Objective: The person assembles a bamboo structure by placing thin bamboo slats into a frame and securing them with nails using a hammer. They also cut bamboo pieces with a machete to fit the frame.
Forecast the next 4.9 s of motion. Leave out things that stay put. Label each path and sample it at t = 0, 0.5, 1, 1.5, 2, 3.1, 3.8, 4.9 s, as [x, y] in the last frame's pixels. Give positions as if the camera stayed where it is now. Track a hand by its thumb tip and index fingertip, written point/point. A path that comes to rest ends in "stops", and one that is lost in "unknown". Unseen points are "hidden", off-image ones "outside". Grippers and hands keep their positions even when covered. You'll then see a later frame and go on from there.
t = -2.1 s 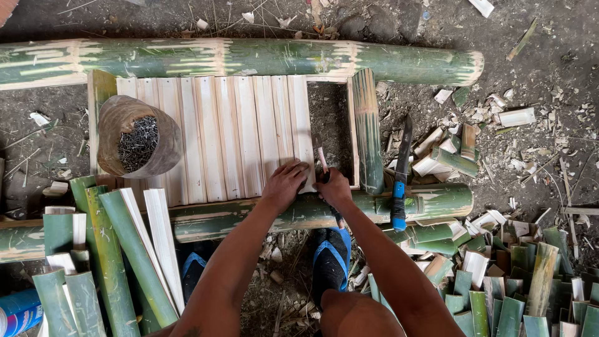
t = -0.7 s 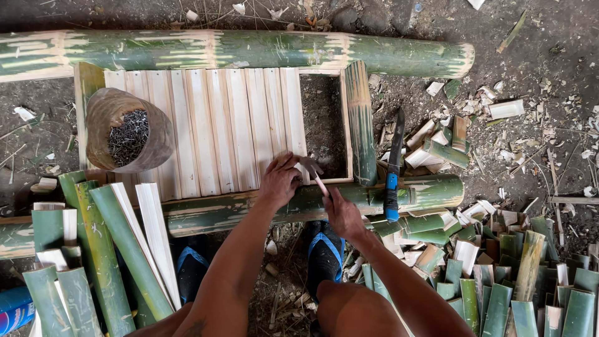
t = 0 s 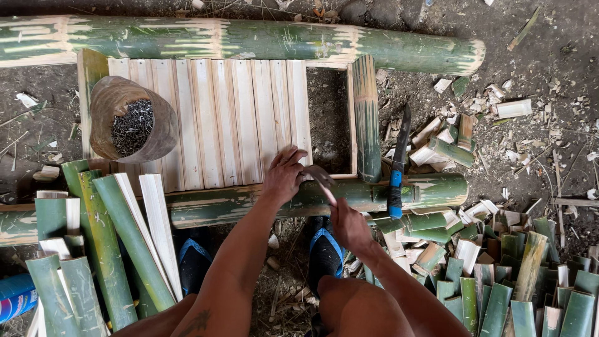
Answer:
claw hammer: [328, 195] [332, 194] [331, 199] [335, 198] [291, 159] [268, 147] [344, 100] [351, 93]
left hand: [302, 178]/[303, 174] [287, 175]/[307, 158] [283, 176]/[306, 158] [282, 173]/[304, 157] [211, 127]/[218, 121] [141, 103]/[144, 102] [304, 60]/[302, 56] [320, 118]/[300, 84]
right hand: [336, 207]/[335, 202] [337, 207]/[338, 204] [338, 209]/[340, 208] [338, 209]/[339, 200] [290, 175]/[298, 171] [269, 157]/[274, 154] [341, 107]/[345, 105] [343, 99]/[344, 97]

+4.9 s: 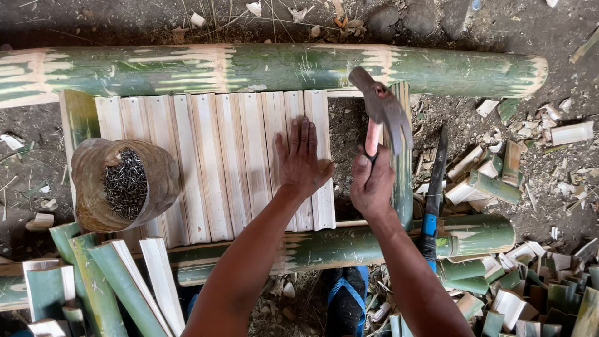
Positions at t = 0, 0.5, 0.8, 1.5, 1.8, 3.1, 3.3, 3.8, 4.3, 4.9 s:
claw hammer: [373, 136] [339, 122] [335, 121] [265, 171] [251, 207] [247, 209] stops
green bamboo slat with pale inner face: [129, 298] [129, 298] [129, 298] [129, 298] [129, 298] [158, 316] [121, 311] [303, 140] [344, 188] [345, 183]
left hand: [334, 165]/[310, 125] [333, 171]/[309, 126] [330, 174]/[309, 127] [176, 202]/[169, 199] [114, 299]/[116, 287] outside outside [288, 159]/[278, 140] [341, 171]/[336, 167] [336, 226]/[363, 211]
right hand: [365, 156]/[365, 151] [343, 148]/[346, 149] [342, 151]/[345, 146] [269, 213]/[276, 199] [234, 252]/[232, 235] outside outside [314, 256]/[319, 236] [357, 219]/[362, 210] [355, 215]/[356, 210]

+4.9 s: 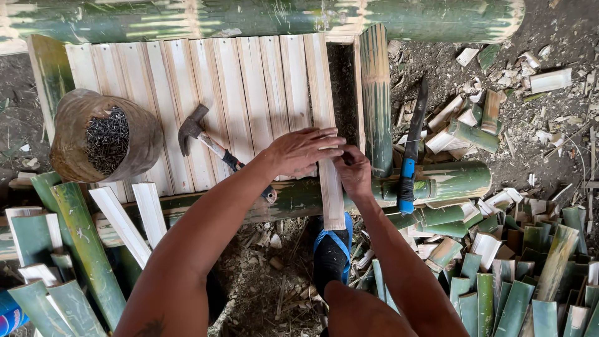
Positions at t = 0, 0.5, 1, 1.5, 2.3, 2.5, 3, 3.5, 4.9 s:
blue-handled machete: [412, 148] [412, 148] [412, 148] [412, 148] [422, 181] [406, 188] [397, 205] [440, 178] [440, 174]
green bamboo slat with pale inner face: [325, 131] [323, 128] [324, 128] [327, 133] [336, 191] [345, 203] [344, 200] [404, 202] [413, 198]
left hand: [314, 167]/[339, 151] [313, 178]/[338, 151] [316, 178]/[337, 151] [323, 183]/[347, 151] [394, 204]/[370, 187] [405, 216]/[382, 192] [396, 217]/[378, 183] [381, 241]/[382, 225] [368, 248]/[371, 231]
right hand: [333, 156]/[334, 152] [334, 156]/[335, 150] [340, 157]/[334, 151] [340, 171]/[346, 154] [423, 236]/[433, 231] [411, 243]/[423, 234] [407, 236]/[416, 229] [429, 231]/[438, 231] [435, 221]/[450, 218]

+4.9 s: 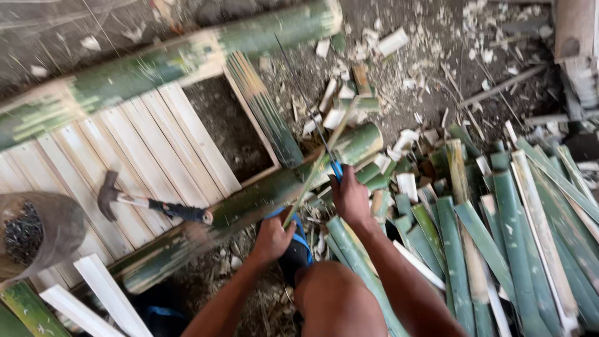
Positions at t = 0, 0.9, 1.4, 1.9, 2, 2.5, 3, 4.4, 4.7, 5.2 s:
claw hammer: [150, 205] [150, 205] [150, 205] [150, 205] [150, 205] [150, 205] [150, 205] [183, 176] [233, 164] [286, 190]
blue-handled machete: [323, 140] [319, 118] [322, 128] stops
green bamboo slat with pale inner face: [316, 168] [233, 188] [216, 136] [216, 137] [214, 136] [201, 145] [218, 132] [208, 134] stops
left hand: [294, 223]/[289, 208] [237, 203]/[237, 174] [181, 205]/[177, 180] [175, 216]/[176, 205] [175, 216]/[176, 206] [192, 161]/[193, 150] [201, 177]/[196, 168] [14, 238]/outside [76, 186]/[70, 178] [240, 186]/[239, 185]
right hand: [330, 175]/[341, 168] [314, 153]/[318, 145] [239, 161]/[239, 155] [239, 163]/[239, 155] [239, 163]/[238, 155] [239, 149]/[235, 136] [237, 160]/[242, 161] [198, 202]/[204, 199] [240, 188]/[241, 178] [291, 201]/[293, 203]

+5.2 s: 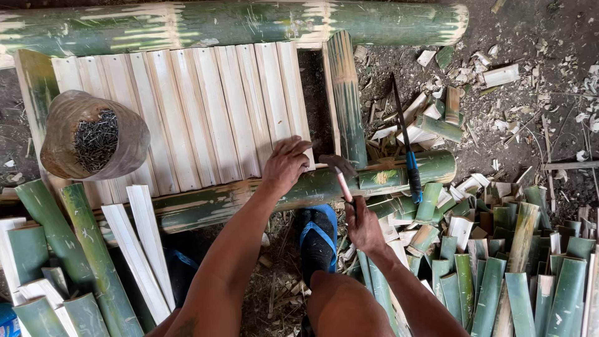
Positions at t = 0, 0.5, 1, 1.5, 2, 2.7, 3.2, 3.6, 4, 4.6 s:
claw hammer: [345, 190] [340, 194] [334, 189] [328, 189] [258, 165] [239, 164] [308, 108] [324, 76] [316, 70] [342, 71]
left hand: [304, 169]/[303, 168] [304, 170]/[303, 167] [291, 164]/[305, 153] [283, 164]/[303, 143] [101, 130]/[103, 119] [92, 139]/[90, 137] [246, 72]/[243, 65] [291, 48]/[287, 44] [290, 52]/[290, 49] [305, 118]/[297, 80]
right hand: [352, 205]/[351, 208] [339, 207]/[341, 204] [341, 205]/[341, 201] [336, 201]/[341, 198] [272, 175]/[278, 169] [254, 174]/[263, 168] [308, 124]/[313, 128] [328, 98]/[330, 93] [323, 89]/[324, 86] [331, 91]/[333, 90]

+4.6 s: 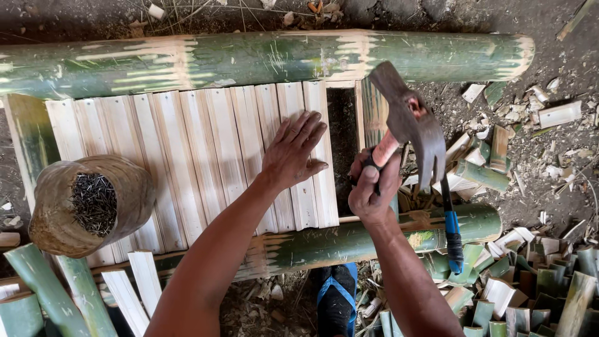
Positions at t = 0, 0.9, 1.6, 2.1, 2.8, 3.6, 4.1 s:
claw hammer: [387, 145] [353, 108] [243, 219] [262, 225] stops
yellow-green bamboo slat with pale inner face: [88, 300] [88, 300] [88, 300] [157, 312] [77, 238] [342, 188] [341, 183]
left hand: [327, 167]/[322, 123] [324, 170]/[321, 136] [77, 300]/[84, 283] outside/[81, 333] outside [330, 197]/[326, 182] [319, 207]/[348, 193]
right hand: [369, 166]/[369, 157] [346, 139]/[358, 128] [247, 232]/[247, 213] outside/[122, 336] outside/[169, 316] [356, 236]/[360, 219] [353, 223]/[362, 211]

